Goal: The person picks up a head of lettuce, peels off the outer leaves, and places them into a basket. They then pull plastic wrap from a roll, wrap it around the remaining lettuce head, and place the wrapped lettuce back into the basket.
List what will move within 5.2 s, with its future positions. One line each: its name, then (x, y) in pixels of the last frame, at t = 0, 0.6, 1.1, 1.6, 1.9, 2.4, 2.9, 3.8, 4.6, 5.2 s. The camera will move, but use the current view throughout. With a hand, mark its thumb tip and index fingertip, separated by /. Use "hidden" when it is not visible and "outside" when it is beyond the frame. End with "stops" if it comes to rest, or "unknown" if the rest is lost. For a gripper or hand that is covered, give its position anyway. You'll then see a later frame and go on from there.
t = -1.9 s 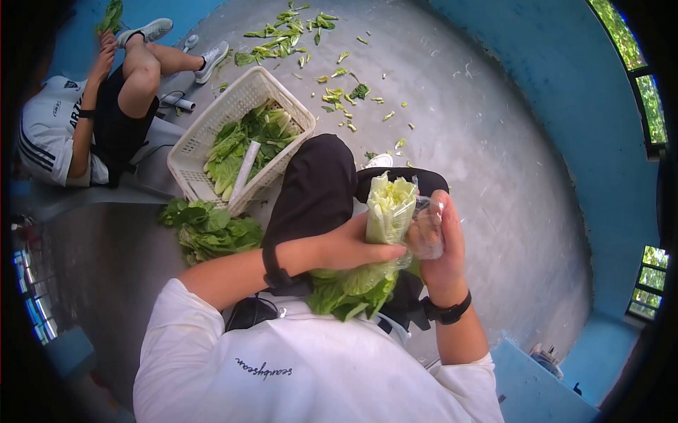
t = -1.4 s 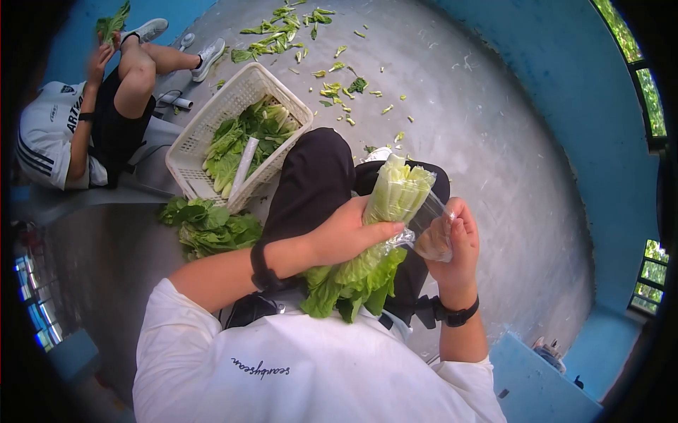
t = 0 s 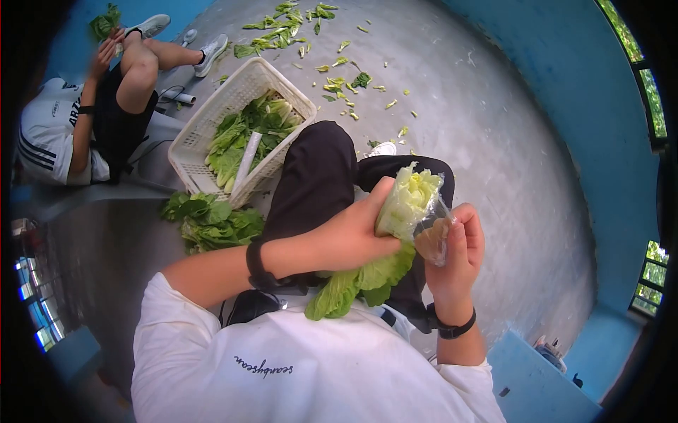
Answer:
bunch of lettuce leaves with wrapped stems: (383, 241) (391, 243) (387, 248) (384, 241) (380, 235) (373, 233) (371, 224) (385, 226) (383, 234) (384, 228)
sheet of clear plastic wrap: (428, 228) (420, 207) (416, 208) (424, 205) (417, 193) (409, 196) (417, 186) (403, 197) (415, 198) (408, 190)
left hand: (395, 241)/(404, 190) (406, 246)/(402, 168) (409, 261)/(413, 194) (405, 235)/(407, 189) (399, 229)/(397, 181) (396, 224)/(391, 180) (391, 218)/(376, 179) (400, 223)/(389, 169) (397, 243)/(402, 196) (400, 211)/(400, 181)
right hand: (456, 218)/(448, 225) (439, 191)/(435, 195) (441, 184)/(433, 194) (451, 184)/(441, 197) (430, 201)/(430, 200) (428, 213)/(430, 216) (426, 197)/(446, 172) (401, 221)/(407, 212) (432, 199)/(433, 199) (417, 214)/(425, 218)

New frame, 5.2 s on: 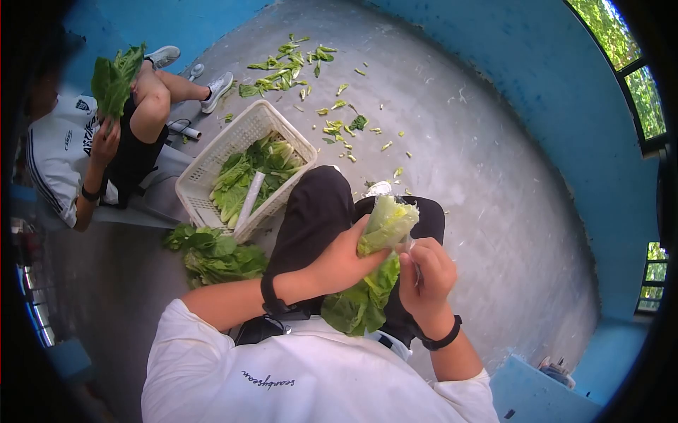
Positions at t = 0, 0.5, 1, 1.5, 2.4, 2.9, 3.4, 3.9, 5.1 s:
bunch of lettuce leaves with wrapped stems: (375, 264) (383, 266) (368, 261) (381, 282) (425, 272) (433, 256) (432, 258) (341, 177) (232, 327)
sheet of clear plastic wrap: (394, 233) (391, 229) (376, 221) (396, 241) (459, 234) (460, 240) (463, 224) (354, 125) (212, 322)
left hand: (388, 250)/(388, 225) (387, 273)/(388, 214) (375, 256)/(381, 214) (384, 282)/(401, 243) (398, 295)/(412, 243) (397, 290)/(407, 243) (398, 298)/(419, 238) (315, 223)/(323, 175) (234, 331)/(232, 330)
right hand: (401, 252)/(407, 256) (386, 245)/(403, 238) (372, 289)/(365, 261) (378, 257)/(375, 222) (455, 248)/(442, 200) (436, 256)/(441, 218) (441, 246)/(439, 205) (440, 213)/(445, 176) (440, 221)/(439, 219)

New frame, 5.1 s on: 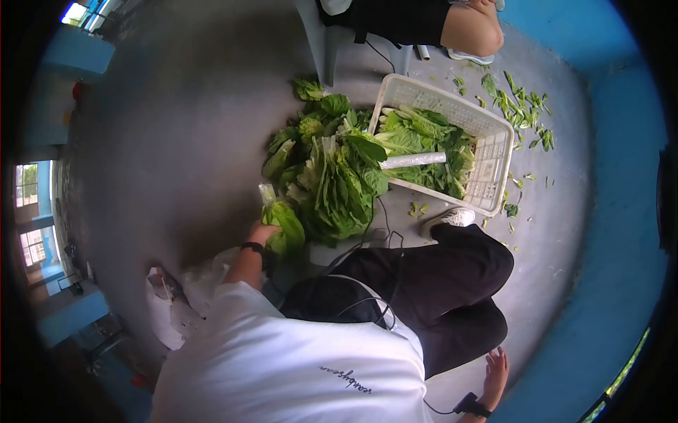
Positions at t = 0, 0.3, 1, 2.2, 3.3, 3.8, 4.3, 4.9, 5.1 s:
left hand: (278, 226)/(275, 221) (297, 215)/(289, 210) (356, 133)/(361, 131) (456, 186)/(460, 181) (456, 179)/(465, 178) (466, 180)/(467, 176) (466, 178)/(469, 174) (466, 179)/(467, 172) (472, 176)/(474, 172)
right hand: (503, 354)/(499, 348) (506, 353)/(503, 347) (504, 346)/(498, 340) (511, 336)/(500, 333) (514, 334)/(504, 334) (514, 333)/(504, 334) (520, 329)/(509, 331) (516, 333)/(506, 334) (513, 335)/(501, 338)

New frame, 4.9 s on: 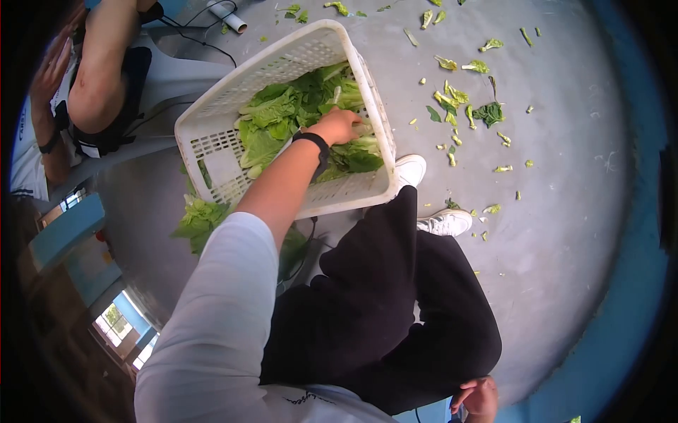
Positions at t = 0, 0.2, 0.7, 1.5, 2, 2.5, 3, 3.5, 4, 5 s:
small head of romaine lettuce: (344, 143) (333, 139) (285, 179) (289, 414) (319, 368) (324, 391) (334, 399) (324, 388) outside outside
left hand: (354, 137)/(357, 122) (341, 140)/(348, 126) (280, 161)/(291, 139) outside (381, 392)/(388, 358) (369, 412)/(387, 386) (376, 407)/(396, 388) (375, 398)/(385, 384) outside outside
right hand: (486, 381)/(464, 385) (485, 380)/(460, 385) (481, 383)/(457, 381) outside outside/(404, 416) (392, 405)/(386, 388) (396, 409)/(397, 390) (409, 416)/(399, 412) outside outside

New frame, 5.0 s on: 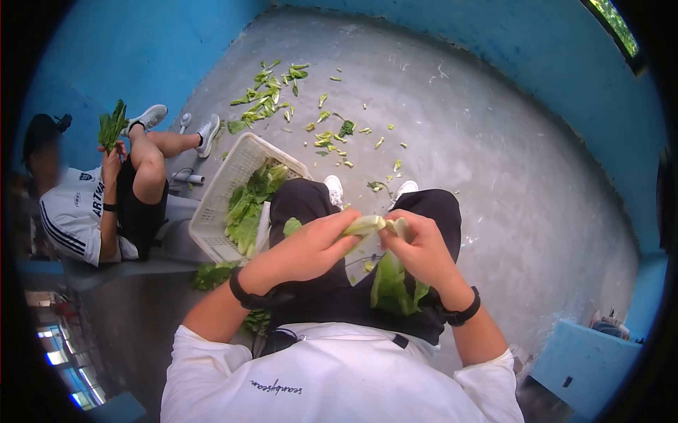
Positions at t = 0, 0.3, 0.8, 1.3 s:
small head of romaine lettuce: (331, 235) (302, 231) (340, 234) (351, 234)
loose outer lettuce leaves: (397, 271) (425, 256) (400, 266) (404, 258)
left hand: (354, 242)/(362, 226) (321, 217)/(331, 202) (350, 220)/(351, 202) (368, 245)/(357, 216)
right hand: (386, 232)/(380, 231) (433, 207)/(429, 215) (398, 212)/(393, 222) (368, 227)/(372, 215)

